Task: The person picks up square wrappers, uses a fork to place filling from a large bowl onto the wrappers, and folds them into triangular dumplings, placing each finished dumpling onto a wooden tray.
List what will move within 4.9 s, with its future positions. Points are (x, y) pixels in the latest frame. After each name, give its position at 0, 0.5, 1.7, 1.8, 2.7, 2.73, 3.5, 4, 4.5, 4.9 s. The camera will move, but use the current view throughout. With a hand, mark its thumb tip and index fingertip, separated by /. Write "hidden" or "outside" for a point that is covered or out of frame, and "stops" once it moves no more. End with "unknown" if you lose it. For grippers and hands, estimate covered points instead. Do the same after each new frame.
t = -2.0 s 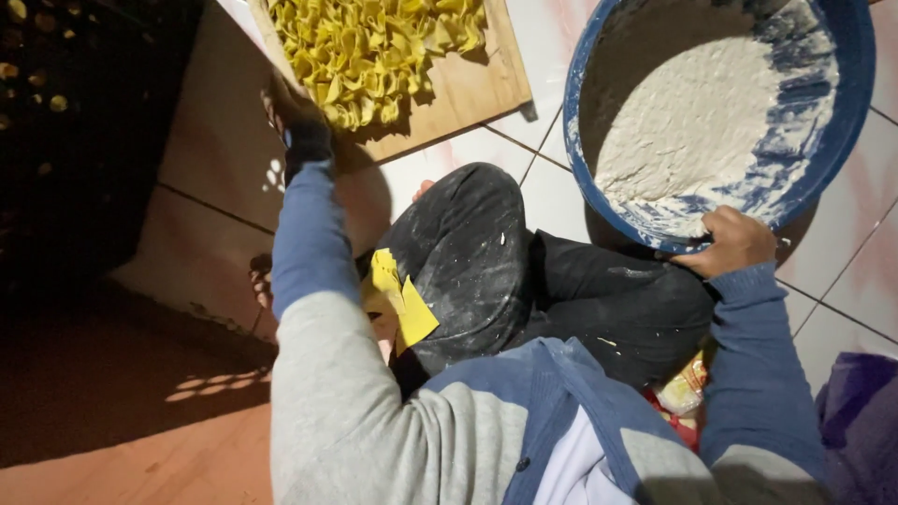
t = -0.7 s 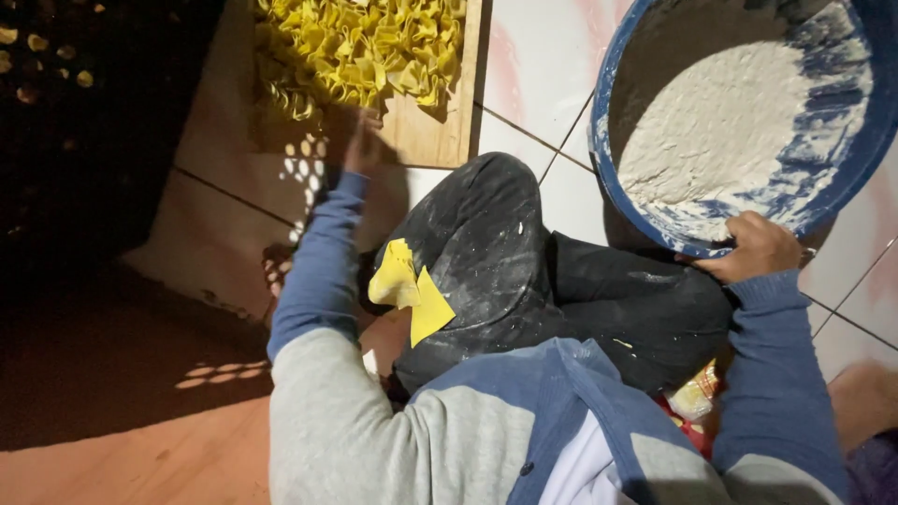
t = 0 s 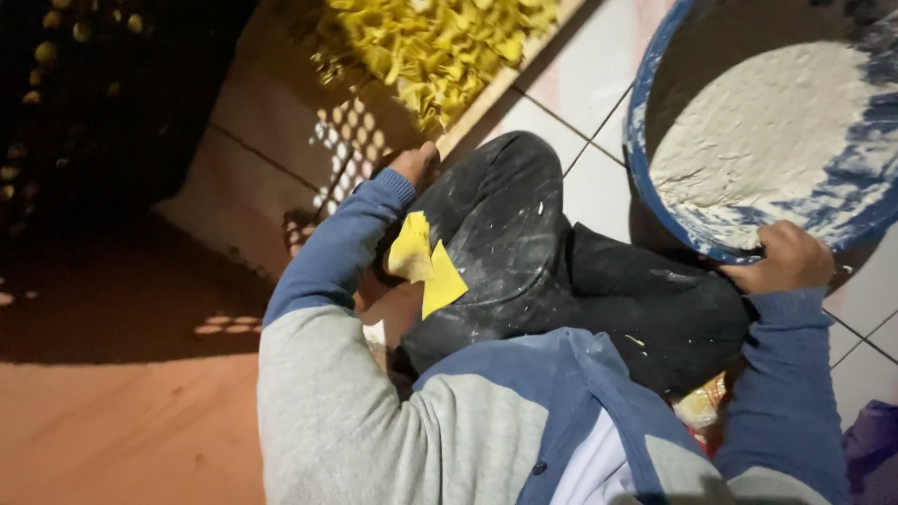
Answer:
wooden tray of dumplings: (414, 42) (422, 75) (395, 65) stops
left hand: (438, 163)/(433, 160) (406, 193)/(412, 186) (400, 102)/(399, 109) (401, 94)/(402, 109) (403, 61)/(402, 58) (397, 63)/(397, 63) (410, 83)/(413, 92) (409, 85)/(416, 92) (426, 108)/(416, 82) (425, 87)/(421, 77)
right hand: (717, 255)/(767, 264) (652, 224)/(661, 216) (637, 224)/(672, 236) (635, 223)/(671, 238) (635, 219)/(672, 239) (634, 219)/(672, 239) (636, 219)/(667, 240) stops

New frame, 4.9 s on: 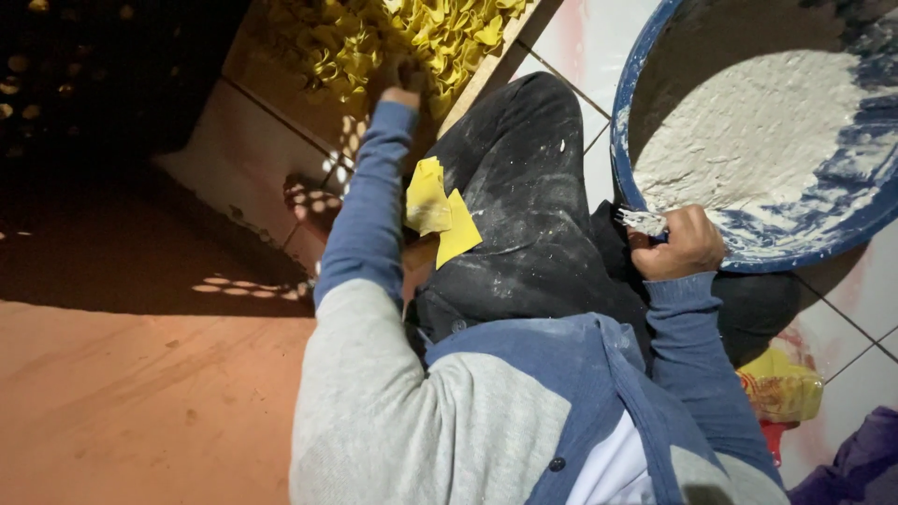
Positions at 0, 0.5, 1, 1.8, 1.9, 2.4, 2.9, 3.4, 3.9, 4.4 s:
metal fork: (648, 223) (650, 226) (650, 224) (640, 225) (642, 223) (633, 219) (632, 199) (591, 165) (697, 178) (751, 214)
stack of yellow square wrappers: (435, 205) (435, 205) (435, 205) (425, 201) (427, 200) (507, 219) (509, 227) (539, 234) stops
yellow dumpling wrapper: hidden hidden hidden hidden hidden hidden hidden (473, 257) (617, 193) (679, 215)
left hand: (417, 77)/(413, 66) (412, 140)/(407, 139) (414, 140)/(411, 135) (429, 195)/(411, 173) (425, 189)/(412, 173) (489, 212)/(475, 179) (457, 247)/(452, 244) (466, 245)/(461, 250) (610, 183)/(616, 156) (665, 214)/(657, 184)
right hand: (643, 221)/(669, 234) (646, 225)/(666, 233) (642, 220)/(665, 226) (634, 224)/(653, 221) (635, 225)/(655, 222) (626, 211)/(647, 218) (650, 216)/(640, 204) (601, 194)/(596, 185) (679, 205)/(665, 203) (684, 224)/(694, 224)

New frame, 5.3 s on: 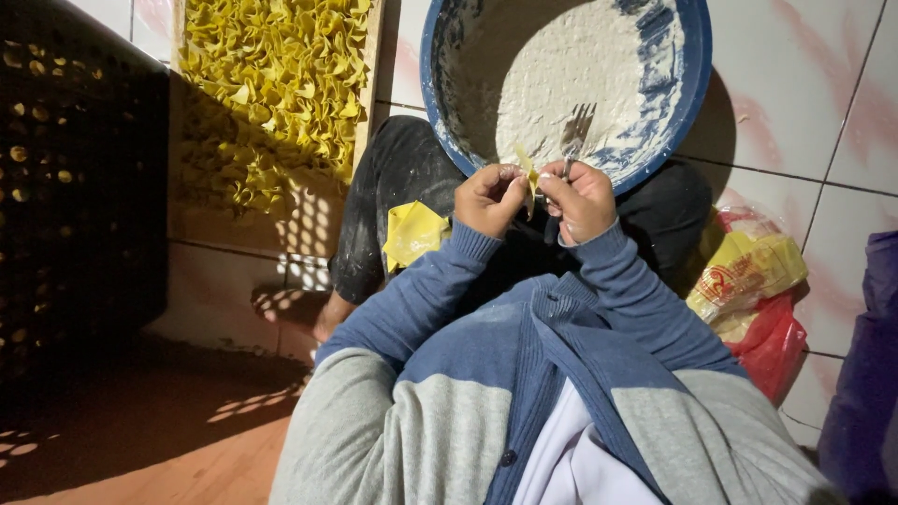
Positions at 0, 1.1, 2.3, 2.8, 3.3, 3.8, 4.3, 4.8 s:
metal fork: (572, 147) (623, 140) (542, 166) (537, 164) (523, 133) (515, 143) (539, 141) (527, 152)
yellow dumpling wrapper: (529, 177) (390, 136) (449, 151) (453, 119) (458, 124) (476, 134) (479, 125) (470, 123)
left hand: (526, 179)/(523, 175) (371, 139)/(382, 143) (431, 157)/(437, 153) (431, 125)/(442, 120) (442, 121)/(446, 118) (442, 127)/(456, 122) (451, 115)/(468, 113) (439, 115)/(457, 111)
right hand: (539, 177)/(541, 177) (572, 154)/(591, 155) (558, 164)/(549, 164) (550, 163)/(544, 163) (543, 150)/(536, 139) (539, 153)/(535, 149) (568, 152)/(563, 148) (558, 154)/(553, 156)

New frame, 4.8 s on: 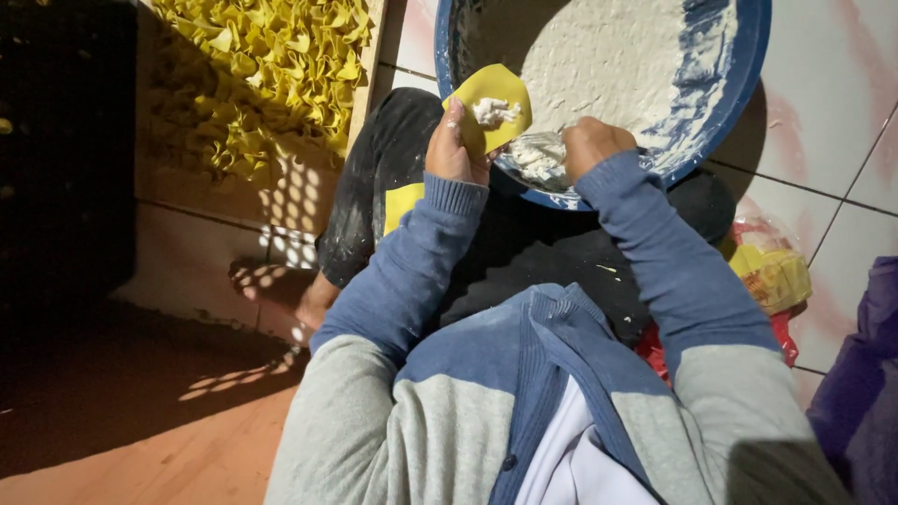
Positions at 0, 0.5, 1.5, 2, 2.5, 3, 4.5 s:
metal fork: (544, 143) (551, 144) (613, 135) (590, 161) (581, 155) (618, 135) (596, 118)
yellow dumpling wrapper: (490, 109) (486, 104) (532, 153) (541, 145) (546, 165) (558, 139) (573, 145)
left hand: (455, 97)/(476, 94) (452, 98)/(474, 90) (511, 109)/(517, 124) (520, 103)/(542, 121) (540, 127)/(551, 154) (543, 137)/(555, 131) (562, 157)/(562, 139)
right hand: (578, 150)/(572, 150) (575, 141)/(569, 144) (624, 130)/(618, 127) (576, 153)/(563, 150) (557, 165)/(556, 142) (572, 140)/(579, 137) (565, 162)/(584, 136)

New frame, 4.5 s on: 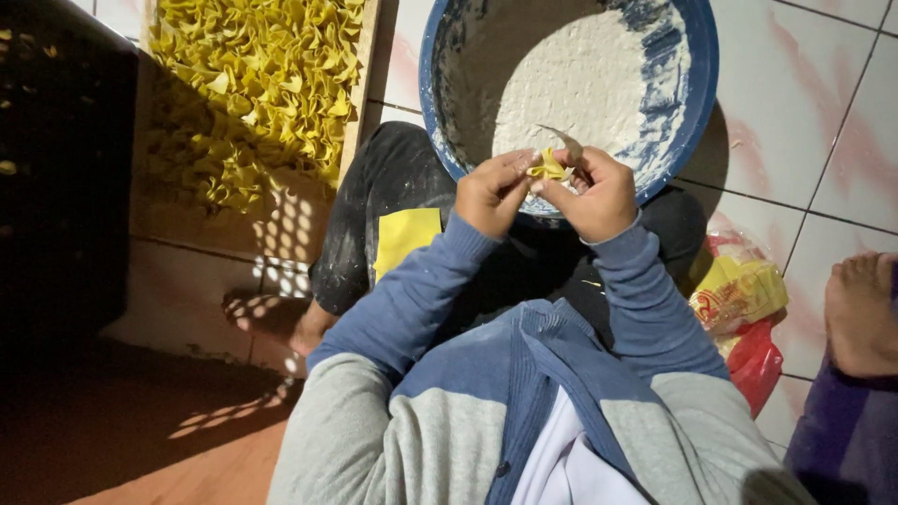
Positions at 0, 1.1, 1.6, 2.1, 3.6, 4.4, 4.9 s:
metal fork: (567, 142) (549, 165) (547, 174) (545, 183) (545, 173) (559, 182) (548, 187)
yellow dumpling wrapper: (549, 167) (280, 168) (299, 201) hidden hidden hidden hidden
yellow dumpling wrapper: (408, 234) (408, 234) (408, 234) (408, 234) (508, 99) (468, 84) (475, 88)
left hand: (539, 178)/(538, 161) (283, 175)/(274, 165) (315, 209)/(303, 213) (345, 194)/(338, 183) (493, 86)/(498, 80) (441, 80)/(452, 72) (446, 80)/(461, 74)
right hand: (542, 183)/(558, 159) (566, 175)/(564, 164) (565, 180)/(560, 176) (560, 187)/(560, 184) (561, 194)/(564, 199) (589, 178)/(569, 169) (562, 183)/(562, 183)

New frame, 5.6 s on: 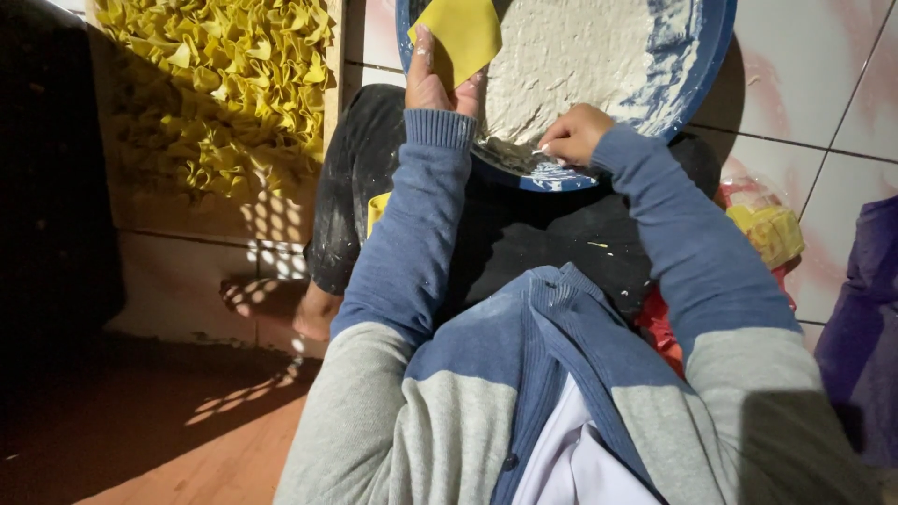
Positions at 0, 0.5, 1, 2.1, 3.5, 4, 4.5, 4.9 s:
metal fork: (530, 150) (542, 80) (550, 72) (565, 94) (588, 81) (660, 53) (634, 61) (603, 57)
yellow dumpling wrapper: (459, 36) (513, 69) (503, 54) (546, 84) (565, 96) (579, 92) (582, 99) (584, 88)
left hand: (421, 29)/(443, 20) (479, 45)/(494, 48) (466, 41)/(483, 37) (521, 39)/(546, 52) (566, 99)/(563, 83) (569, 93)/(572, 76) (577, 100)/(576, 79) (576, 99)/(582, 79)
right hand: (546, 150)/(542, 149) (563, 102)/(559, 85) (582, 111)/(576, 99) (563, 93)/(573, 89) (565, 91)/(570, 92) (630, 82)/(621, 74) (604, 86)/(603, 85) (588, 89)/(598, 90)

